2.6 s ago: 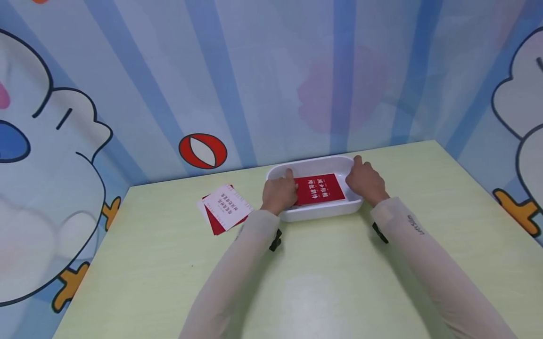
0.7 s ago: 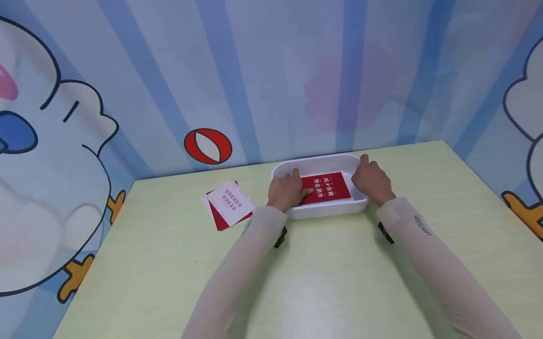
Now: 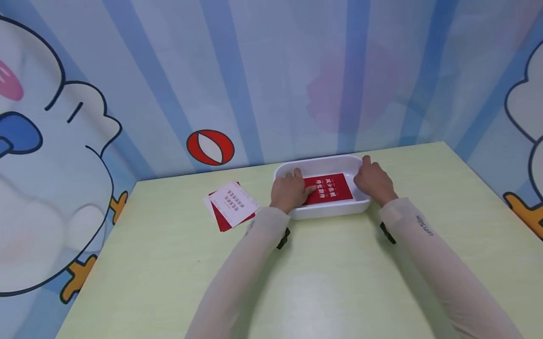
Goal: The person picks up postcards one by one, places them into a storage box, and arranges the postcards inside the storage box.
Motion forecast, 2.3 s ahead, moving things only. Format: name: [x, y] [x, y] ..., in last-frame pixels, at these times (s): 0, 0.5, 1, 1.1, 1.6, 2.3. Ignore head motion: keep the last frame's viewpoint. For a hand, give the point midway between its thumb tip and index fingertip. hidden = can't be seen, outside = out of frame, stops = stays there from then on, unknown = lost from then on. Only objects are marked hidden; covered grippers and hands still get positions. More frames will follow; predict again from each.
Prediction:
left hand: [302, 183] [302, 178] [299, 170] [298, 169] [288, 165] unknown

